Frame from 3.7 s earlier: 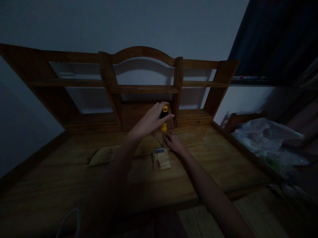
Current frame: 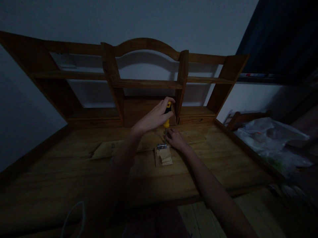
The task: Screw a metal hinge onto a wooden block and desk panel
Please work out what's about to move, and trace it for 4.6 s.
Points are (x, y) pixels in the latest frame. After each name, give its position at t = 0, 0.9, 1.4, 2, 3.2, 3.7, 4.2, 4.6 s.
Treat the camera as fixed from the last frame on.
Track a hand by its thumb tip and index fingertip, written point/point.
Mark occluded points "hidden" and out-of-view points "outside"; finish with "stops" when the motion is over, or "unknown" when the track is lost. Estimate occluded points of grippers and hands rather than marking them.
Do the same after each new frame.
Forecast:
left hand: (171, 114)/(177, 104) (178, 113)/(170, 105) (175, 108)/(181, 101) (174, 111)/(176, 103) (174, 118)/(181, 103) (171, 118)/(182, 103) (174, 117)/(181, 103) (177, 113)/(177, 103)

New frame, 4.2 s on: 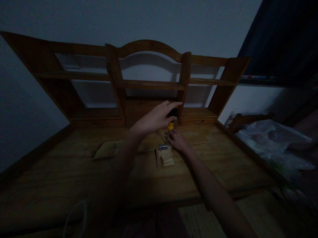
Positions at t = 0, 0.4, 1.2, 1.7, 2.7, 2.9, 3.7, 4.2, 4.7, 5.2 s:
left hand: (176, 118)/(184, 105) (180, 114)/(180, 104) (176, 116)/(182, 105) (181, 118)/(177, 108) (176, 105)/(178, 107) (177, 106)/(177, 109) (177, 114)/(175, 106) (178, 114)/(181, 107) (177, 112)/(178, 105) (178, 120)/(177, 106)

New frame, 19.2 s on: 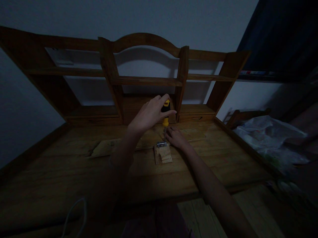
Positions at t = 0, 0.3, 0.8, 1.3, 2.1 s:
left hand: (174, 113)/(172, 103) (171, 114)/(174, 103) (172, 116)/(176, 103) stops

